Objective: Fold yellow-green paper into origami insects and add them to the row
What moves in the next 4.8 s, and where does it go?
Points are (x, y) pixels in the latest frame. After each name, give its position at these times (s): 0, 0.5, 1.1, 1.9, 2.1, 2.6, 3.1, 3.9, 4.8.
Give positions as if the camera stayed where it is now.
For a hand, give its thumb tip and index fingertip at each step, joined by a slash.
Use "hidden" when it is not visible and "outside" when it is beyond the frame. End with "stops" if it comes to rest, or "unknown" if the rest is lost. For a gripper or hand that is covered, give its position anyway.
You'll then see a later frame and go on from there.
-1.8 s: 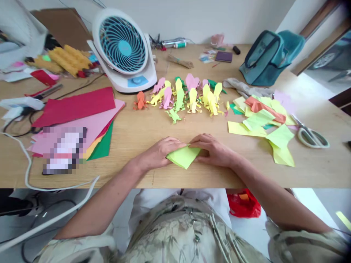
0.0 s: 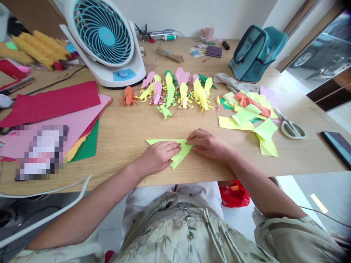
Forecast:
left hand: (170, 156)/(183, 151) (174, 158)/(183, 151) (179, 155)/(181, 152) (170, 147)/(166, 152) (168, 145)/(164, 151) (166, 144)/(164, 148) (164, 144)/(163, 148) (170, 144)/(175, 140) (180, 148)/(192, 141)
right hand: (193, 147)/(186, 146) (204, 144)/(197, 143) (196, 145)/(192, 147) (195, 143)/(193, 146) (196, 142)/(195, 144) (198, 140)/(199, 141) (197, 140)/(199, 141) (196, 139)/(199, 141) (209, 146)/(200, 141)

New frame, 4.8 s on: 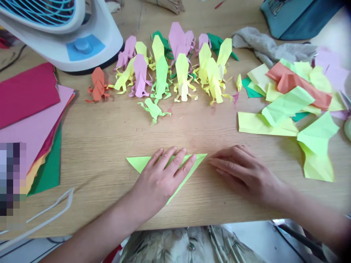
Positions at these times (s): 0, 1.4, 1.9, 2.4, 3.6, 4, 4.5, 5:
yellow-green paper folded into a triangle: (168, 172) (166, 171) (166, 170) (166, 172) (173, 174) (174, 177) stops
left hand: (177, 172)/(195, 159) (178, 173)/(194, 156) (180, 173)/(194, 158) (180, 164)/(183, 159) (196, 158)/(195, 166) (196, 157)/(196, 164) (197, 157)/(196, 164) (194, 158)/(195, 165)
right hand: (222, 170)/(208, 162) (212, 174)/(201, 157) (214, 157)/(207, 154) (206, 154)/(206, 158) (209, 161)/(209, 155) (209, 157)/(208, 156) (210, 158)/(211, 160) (210, 157)/(211, 162)

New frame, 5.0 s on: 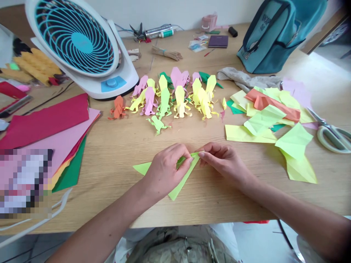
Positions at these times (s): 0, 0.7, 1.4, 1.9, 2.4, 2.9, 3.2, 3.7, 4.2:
yellow-green paper folded into a triangle: (171, 173) (178, 166) (180, 166) (181, 169) (187, 172) (185, 171) (189, 173) (192, 166) (191, 164)
left hand: (188, 158)/(189, 163) (179, 154)/(180, 158) (180, 155)/(180, 154) (181, 156)/(182, 163) (185, 159)/(186, 166) (182, 158)/(183, 165) (187, 160)/(187, 167) (183, 160)/(180, 162) (180, 159)/(176, 165)
right hand: (198, 154)/(201, 160) (204, 147)/(206, 155) (206, 147)/(207, 154) (206, 147)/(207, 153) (198, 156)/(205, 162) (209, 146)/(208, 161) (200, 159)/(201, 162) (206, 151)/(209, 157) (206, 150)/(209, 155)

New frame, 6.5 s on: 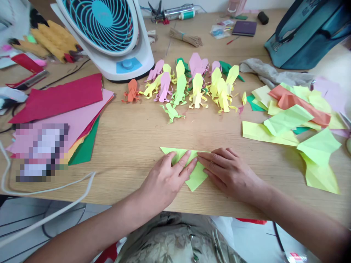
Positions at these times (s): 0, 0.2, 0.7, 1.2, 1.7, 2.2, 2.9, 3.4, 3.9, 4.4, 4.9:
left hand: (179, 175)/(196, 161) (179, 176)/(196, 161) (180, 175)/(195, 161) (181, 175)/(195, 162) (198, 191)/(196, 162) (215, 194)/(208, 157) (191, 201)/(186, 162) (194, 204)/(188, 163) (201, 206)/(196, 162) (189, 202)/(187, 166) (189, 203)/(188, 167)
right hand: (207, 170)/(194, 159) (208, 170)/(196, 162) (222, 172)/(211, 158) (217, 177)/(209, 154) (213, 184)/(209, 157) (212, 183)/(210, 156) (213, 183)/(211, 157) (213, 183)/(210, 157) (213, 183)/(210, 156) (209, 170)/(205, 152) (198, 157)/(203, 153)

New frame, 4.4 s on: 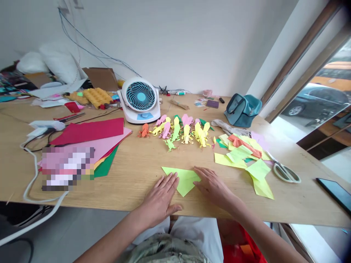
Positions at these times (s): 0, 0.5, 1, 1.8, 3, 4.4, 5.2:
yellow-green paper folded into a triangle: (184, 178) (183, 180) (177, 151) (179, 154) (174, 149) (180, 158) (179, 162)
left hand: (182, 209)/(181, 180) (182, 209)/(181, 180) (172, 163)/(164, 148) (184, 161)/(185, 158) (177, 151)/(178, 151) stops
right hand: (196, 182)/(193, 171) (188, 174)/(192, 172) (185, 153)/(188, 157) (181, 165)/(185, 166) (186, 164)/(192, 170) (185, 170)/(195, 175) (192, 156)/(190, 153)

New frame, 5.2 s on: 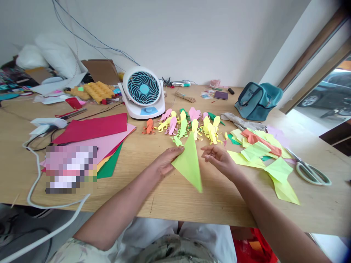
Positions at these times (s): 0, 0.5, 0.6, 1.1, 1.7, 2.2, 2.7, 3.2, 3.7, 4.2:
left hand: (187, 149)/(187, 152) (194, 161)/(198, 165) (188, 153)/(193, 159) (194, 162)/(191, 160) (194, 157)/(188, 157) (191, 155)/(189, 153) (188, 154)/(189, 153) (188, 153)/(187, 153) (185, 151)/(187, 152) (190, 152)/(189, 146)
right hand: (204, 156)/(201, 151) (201, 161)/(199, 163) (203, 159)/(199, 156) (200, 163)/(197, 153) (201, 155)/(205, 157) (202, 155)/(205, 157) (201, 156)/(203, 156) (200, 159)/(202, 156) (204, 155)/(203, 155) (205, 155)/(204, 154)

